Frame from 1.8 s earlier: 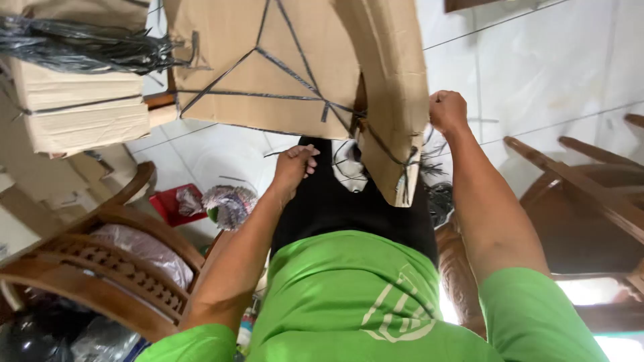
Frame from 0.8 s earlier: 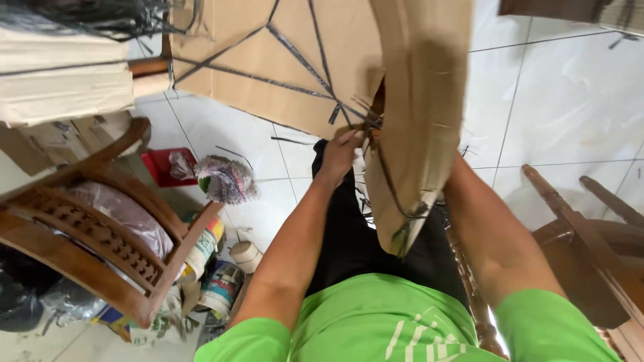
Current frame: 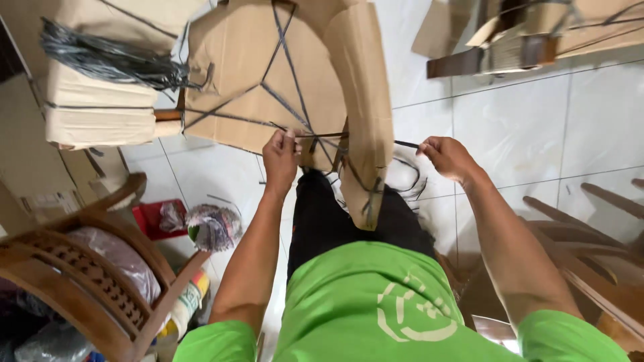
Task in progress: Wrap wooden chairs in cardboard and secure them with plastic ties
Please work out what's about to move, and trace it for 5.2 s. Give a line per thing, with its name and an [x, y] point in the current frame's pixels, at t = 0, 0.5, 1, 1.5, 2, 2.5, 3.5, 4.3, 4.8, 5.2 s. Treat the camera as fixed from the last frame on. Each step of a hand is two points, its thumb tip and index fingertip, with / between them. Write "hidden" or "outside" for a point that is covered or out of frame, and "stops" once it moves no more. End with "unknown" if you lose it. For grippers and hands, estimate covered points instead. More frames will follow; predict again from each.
black plastic tie strip: [342, 135] [401, 143] [394, 150] [390, 152] [399, 152] [402, 152] [403, 149] [390, 151] [381, 149] [379, 145]
left hand: [289, 131]/[298, 136] [393, 152]/[402, 148] [393, 157]/[393, 169] [376, 142]/[389, 143] [358, 128]/[358, 123] [355, 129]/[369, 127] [340, 115]/[349, 110] [391, 147]/[398, 149] [378, 140]/[385, 145] [370, 159]/[380, 128]
right hand: [421, 149]/[422, 159] [406, 157]/[409, 160] [416, 136]/[409, 145] [384, 154]/[385, 163] [408, 142]/[405, 152] [413, 139]/[409, 143] [441, 125]/[435, 137] [390, 151]/[397, 165] [386, 164]/[379, 159] [383, 151]/[379, 156]

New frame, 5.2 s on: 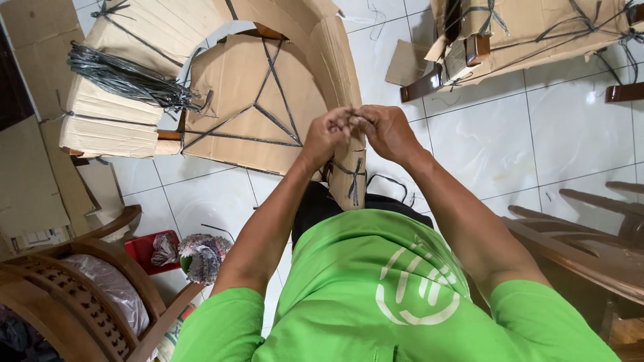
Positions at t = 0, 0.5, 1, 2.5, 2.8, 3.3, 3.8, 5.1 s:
black plastic tie strip: [352, 119] [359, 124] [346, 131] [350, 125] [349, 125] [346, 134] [355, 135] [365, 133]
left hand: [346, 134]/[353, 108] [360, 141]/[360, 140] [364, 156]/[362, 152] [354, 123]/[350, 136] [348, 116]/[345, 135] [342, 121]/[346, 137] [355, 140]/[351, 141] [345, 113]/[352, 125]
right hand: [355, 120]/[352, 125] [362, 99]/[357, 112] [347, 133]/[355, 136] [356, 139]/[352, 115] [355, 133]/[356, 118] [352, 140]/[356, 140] [360, 135]/[365, 138] [408, 134]/[406, 139]

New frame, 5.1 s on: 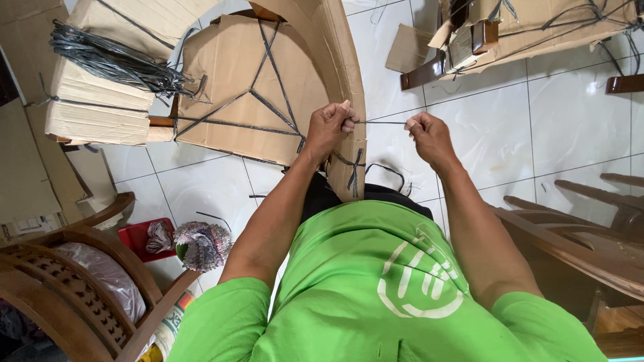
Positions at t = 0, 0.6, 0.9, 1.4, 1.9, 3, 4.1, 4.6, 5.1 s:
black plastic tie strip: [366, 123] [361, 122] [361, 122] [366, 110] [357, 111] [355, 115] [355, 116] [356, 116] [358, 121]
left hand: [346, 102]/[353, 115] [347, 127]/[344, 121] [342, 125]/[344, 135] [362, 125]/[363, 119] [360, 121]/[358, 119] [352, 120]/[348, 105] [354, 126]/[352, 120] [356, 121]/[355, 117] [344, 131]/[341, 131]
right hand: [411, 124]/[408, 130] [412, 113]/[409, 121] [414, 116]/[410, 124] [376, 104]/[377, 110] [364, 113]/[360, 113] [358, 116]/[357, 115] [363, 114]/[360, 120] [364, 114]/[361, 117] [375, 112]/[377, 117]

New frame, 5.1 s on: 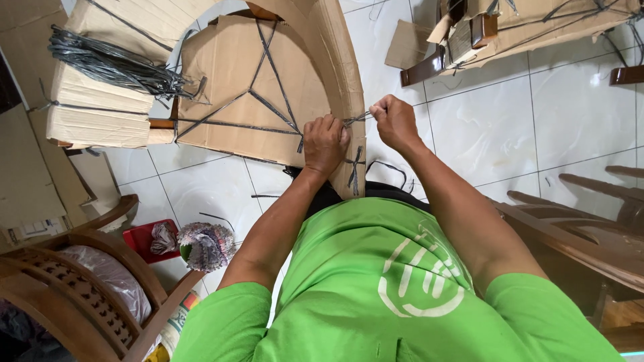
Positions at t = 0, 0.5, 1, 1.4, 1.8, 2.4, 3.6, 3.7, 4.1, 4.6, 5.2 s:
black plastic tie strip: [356, 119] [343, 140] stops
left hand: [342, 130]/[339, 129] [339, 148]/[321, 120] [263, 234]/[260, 231] [208, 208]/[210, 202] [142, 255]/[147, 250] [137, 256]/[142, 256] outside outside outside outside outside
right hand: [373, 109]/[375, 115] [403, 111]/[403, 110] [416, 222]/[411, 222] [351, 218]/[355, 222] [206, 136]/[222, 139] [116, 65]/[131, 69] outside outside [13, 76]/[16, 82] outside [78, 101]/[87, 95]

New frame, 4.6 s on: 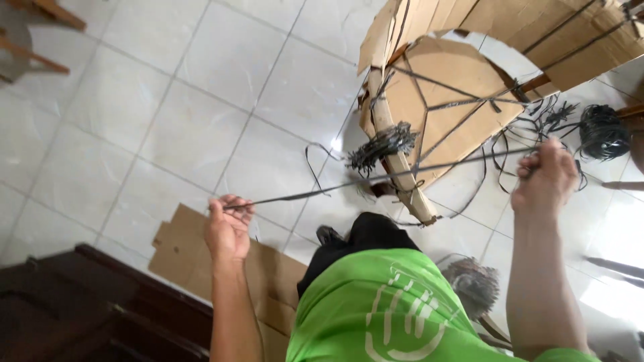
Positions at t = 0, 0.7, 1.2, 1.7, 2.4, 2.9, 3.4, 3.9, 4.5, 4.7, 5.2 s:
black plastic tie strip: [387, 176] [364, 111] [333, 40] outside outside [257, 6] outside [337, 27] [395, 80] [374, 89] [377, 96]
left hand: [211, 198]/[232, 199] [178, 126]/[201, 136] outside outside outside outside outside [311, 3]/outside [328, 56]/[332, 65] [333, 74]/[334, 83] [340, 88]/[334, 94]
right hand: [547, 140]/[548, 148] [556, 73]/[535, 80] unknown

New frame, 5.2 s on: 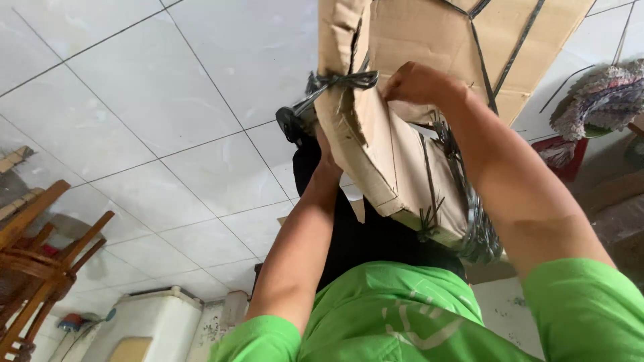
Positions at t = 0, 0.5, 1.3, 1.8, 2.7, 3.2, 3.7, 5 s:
black plastic tie strip: [382, 98] [376, 152] [380, 275] [385, 232] [367, 221] [356, 214] [360, 210] [373, 204]
left hand: [325, 120]/[324, 130] [241, 192]/[256, 199] [371, 262]/[383, 254] [371, 221]/[375, 212] [370, 216]/[367, 225] [353, 199]/[349, 196] [342, 234]/[318, 212] [350, 227]/[345, 224]
right hand: [387, 96]/[389, 103] [478, 162]/[469, 165] [387, 297]/[376, 279] [425, 259]/[406, 241] [378, 240]/[371, 210] [362, 230]/[365, 223] [372, 186]/[366, 188] [405, 198]/[408, 188]

